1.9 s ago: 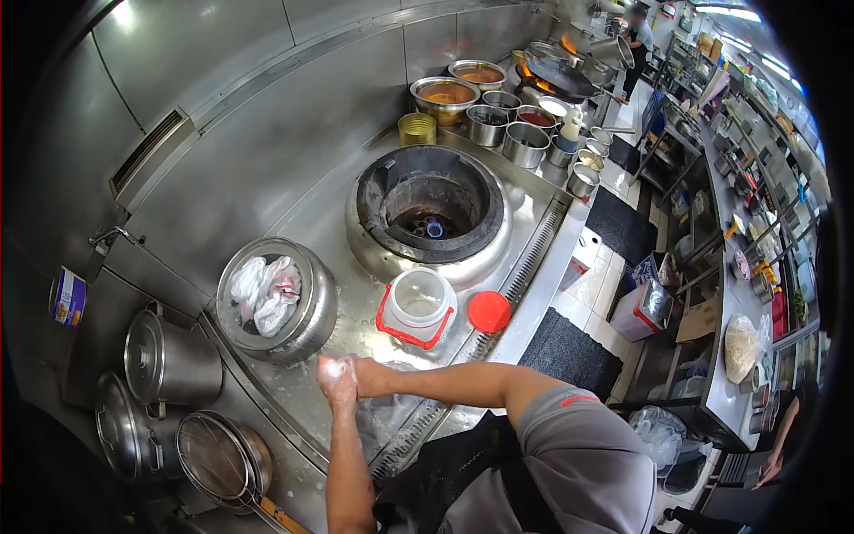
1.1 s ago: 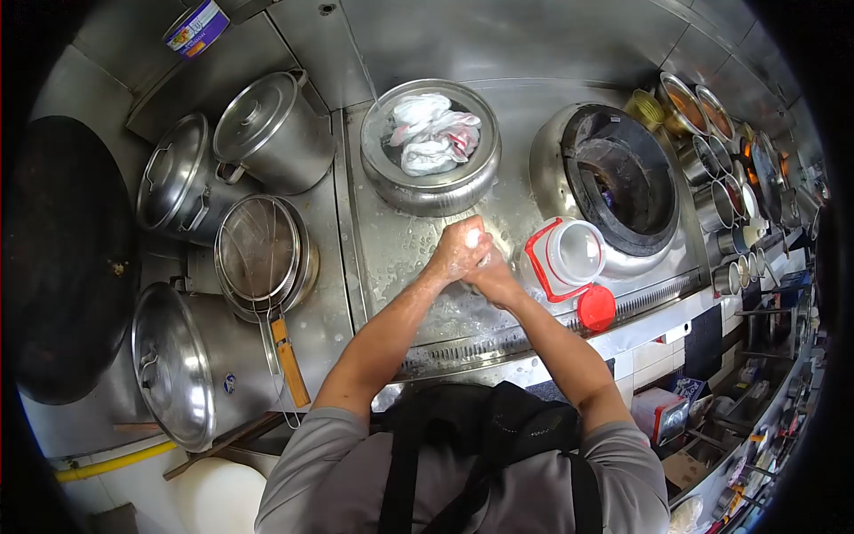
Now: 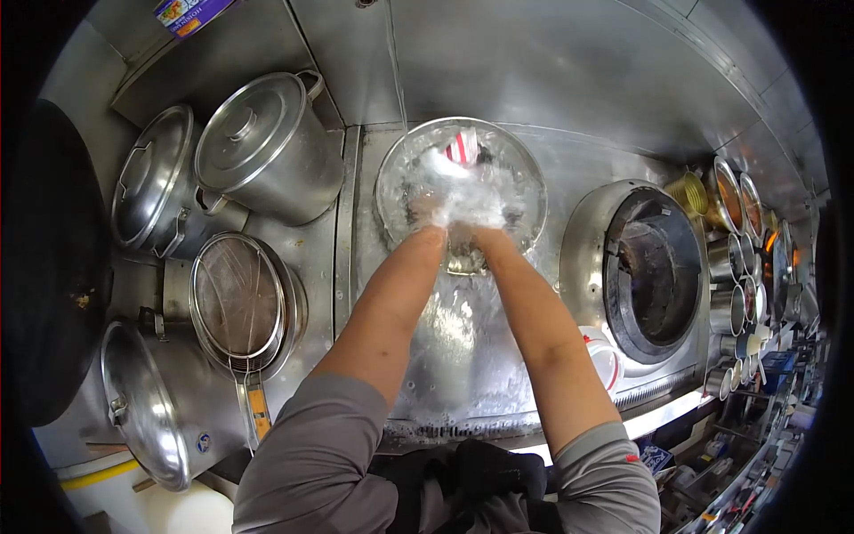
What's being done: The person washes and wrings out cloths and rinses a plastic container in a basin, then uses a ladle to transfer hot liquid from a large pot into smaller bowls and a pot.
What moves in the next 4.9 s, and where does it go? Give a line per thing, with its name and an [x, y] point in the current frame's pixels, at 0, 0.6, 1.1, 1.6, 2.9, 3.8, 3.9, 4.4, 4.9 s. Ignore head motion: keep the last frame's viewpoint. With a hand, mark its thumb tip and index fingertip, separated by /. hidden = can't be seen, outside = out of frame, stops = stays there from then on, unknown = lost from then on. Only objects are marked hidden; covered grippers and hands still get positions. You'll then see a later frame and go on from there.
translucent plastic jar with red handle: [599, 360] [599, 360] [599, 360] [599, 415] [403, 112] [390, 140] [388, 139] [417, 131] [404, 132]
white cloth: [467, 203] hidden hidden [466, 229] stops
left hand: [451, 205]/[444, 189] [463, 212]/[464, 205] [464, 238]/[456, 230] [462, 269]/[460, 252] [417, 438]/[424, 434] [399, 498]/[395, 490] [387, 461]/[376, 445] [354, 114]/[350, 95] [335, 96]/[340, 93]
right hand: [460, 224]/[461, 225] [471, 215]/[465, 212] [551, 328]/[562, 314] [591, 426]/[597, 432] [387, 95]/[399, 77] [377, 161]/[397, 119] [380, 155]/[396, 115] [374, 127]/[371, 117] [345, 128]/[347, 122]

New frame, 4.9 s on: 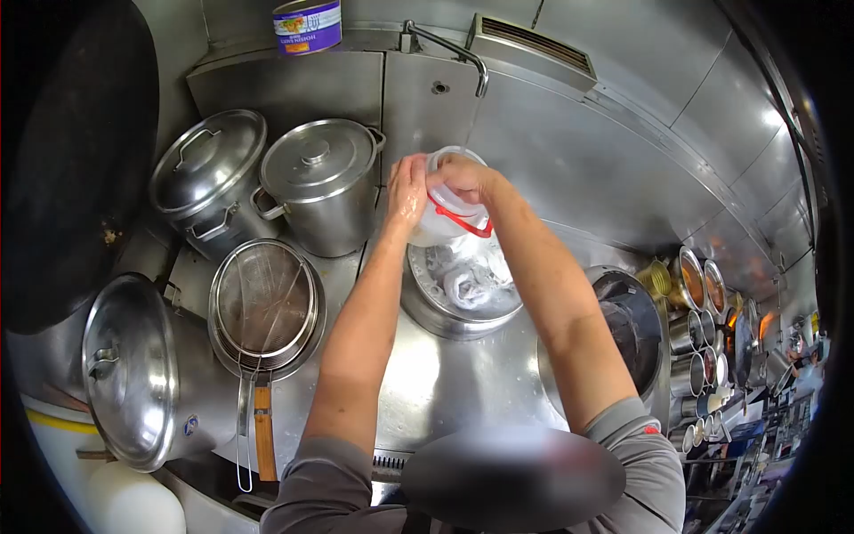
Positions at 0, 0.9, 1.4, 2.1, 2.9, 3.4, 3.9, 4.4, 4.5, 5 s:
translucent plastic jar with red handle: [450, 200] [440, 200] [429, 201] [447, 197] [452, 204] [471, 237] [520, 412] [526, 408] [518, 399] [510, 388]
left hand: [419, 160]/[416, 158] [426, 156]/[415, 148] [407, 137]/[394, 139] [418, 180]/[409, 177] [417, 191]/[414, 190] [389, 320]/[387, 314] [509, 395]/[493, 379] [527, 393]/[530, 377] [515, 385]/[519, 370] [510, 368]/[515, 351]
right hand: [418, 184]/[415, 181] [422, 200]/[414, 187] [432, 213]/[419, 202] [413, 158]/[413, 160] [427, 185]/[435, 178] [493, 257]/[487, 229] [517, 437]/[518, 426] [487, 403]/[486, 398] [487, 398]/[487, 394] [492, 388]/[494, 383]

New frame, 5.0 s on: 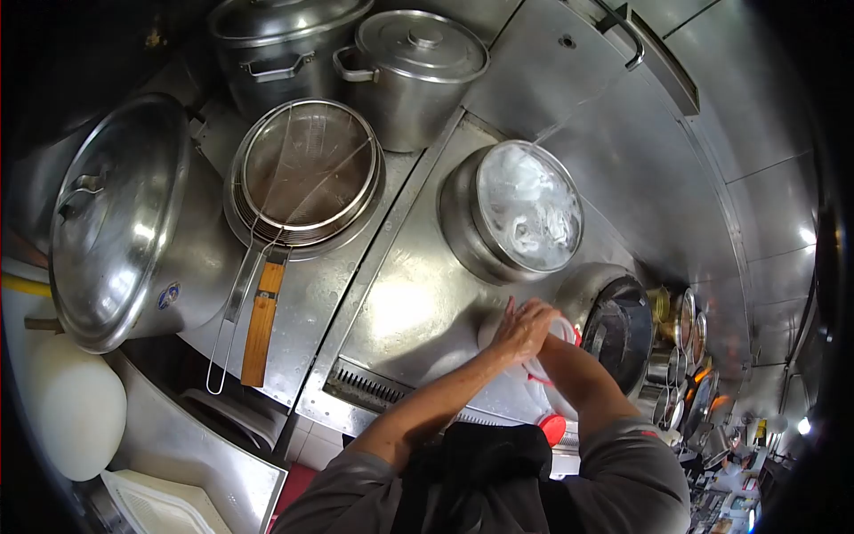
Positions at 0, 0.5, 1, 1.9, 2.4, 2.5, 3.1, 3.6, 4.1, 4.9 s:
translucent plastic jar with red handle: [531, 344] [548, 337] [502, 374] [503, 328] [559, 211] [559, 153] [552, 142] [546, 132] [551, 134] [556, 140]
left hand: [546, 324]/[555, 309] [546, 310]/[554, 300] [477, 315]/[482, 321] [498, 339]/[500, 332] [417, 299]/[423, 287] [426, 282]/[432, 270] [541, 138]/[543, 99] [540, 120]/[563, 85] [554, 149]/[560, 99] [553, 154]/[571, 98]
right hand: [504, 340]/[504, 336] [534, 354]/[530, 347] [576, 357]/[563, 369] [544, 333]/[530, 325] [603, 193]/[597, 207] [576, 139]/[581, 151] [552, 130]/[551, 116] [541, 115]/[529, 97] [558, 142]/[552, 131] [547, 118]/[537, 103]

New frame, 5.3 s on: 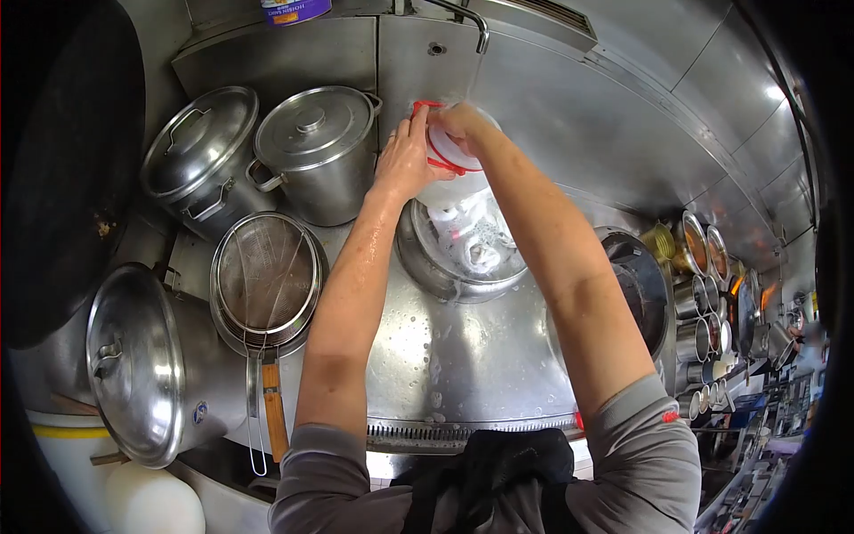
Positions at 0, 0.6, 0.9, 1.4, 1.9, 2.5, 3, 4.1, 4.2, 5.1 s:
translucent plastic jar with red handle: [456, 160] [448, 162] [446, 154] [436, 153] [441, 161] [431, 174] [433, 152] [426, 173] stops
left hand: [445, 172]/[425, 105] [423, 151]/[405, 130] [434, 161]/[423, 148] [394, 294]/[391, 282] [373, 433]/[370, 421] [385, 489]/[385, 493] [398, 446]/[410, 441] [409, 439]/[414, 439] stops
right hand: [423, 119]/[431, 125] [422, 133]/[434, 130] [437, 161]/[438, 143] [438, 157]/[437, 136] [450, 163]/[445, 146] [444, 155]/[446, 157] [443, 127]/[438, 118] [446, 156]/[446, 147] stops

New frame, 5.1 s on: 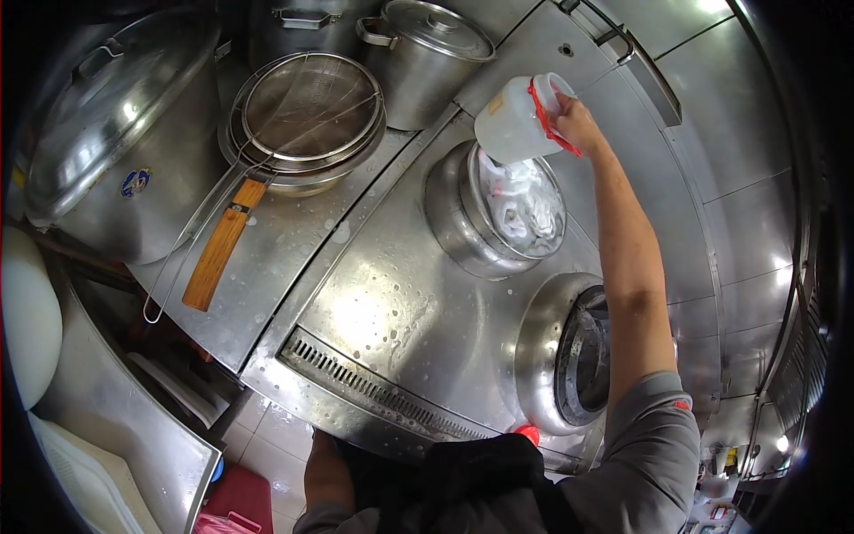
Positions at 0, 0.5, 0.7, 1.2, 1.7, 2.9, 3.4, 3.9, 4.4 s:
translucent plastic jar with red handle: [523, 119] [543, 191] [508, 303] [501, 353] [495, 352] [471, 311] [449, 299] [468, 284] [504, 276]
left hand: [326, 392]/[328, 395] [307, 456]/[307, 462] [369, 441]/[363, 429] [517, 344]/[508, 326] [510, 323]/[528, 302] [450, 366]/[452, 370] [491, 333]/[502, 340] [485, 321]/[486, 325] [496, 373]/[490, 365]
right hand: [551, 116]/[553, 111] [588, 213]/[600, 208] [563, 333]/[571, 322] [514, 371]/[509, 363] [472, 351]/[471, 348] [523, 313]/[510, 321] [532, 336]/[513, 331] [547, 328]/[534, 316] [574, 330]/[558, 312]

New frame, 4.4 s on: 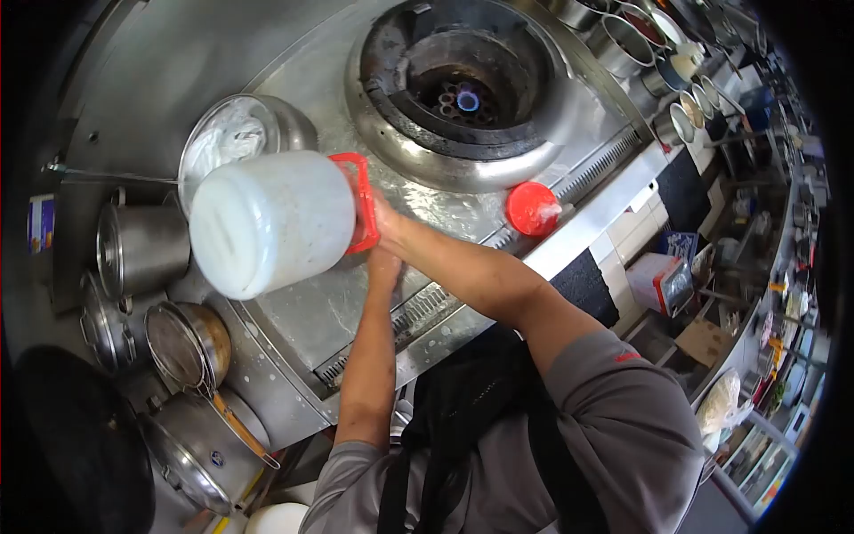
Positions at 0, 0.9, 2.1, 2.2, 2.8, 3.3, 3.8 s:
translucent plastic jar with red handle: [280, 223] [413, 252] [387, 254] stops
white cloth: [240, 142] [240, 142] [191, 160] [185, 148] [213, 175] [151, 162] [250, 178]
left hand: [400, 232]/[396, 226] [241, 192]/[218, 172] [201, 194]/[182, 174] [225, 192]/[204, 164] [200, 178]/[192, 168] [104, 139]/[113, 133] [232, 173]/[224, 163]
right hand: [341, 167]/[316, 182] [378, 260]/[388, 239] [173, 124]/[177, 118] [166, 113]/[172, 107] [183, 153]/[188, 149] [176, 175]/[181, 159] [249, 151]/[243, 145]

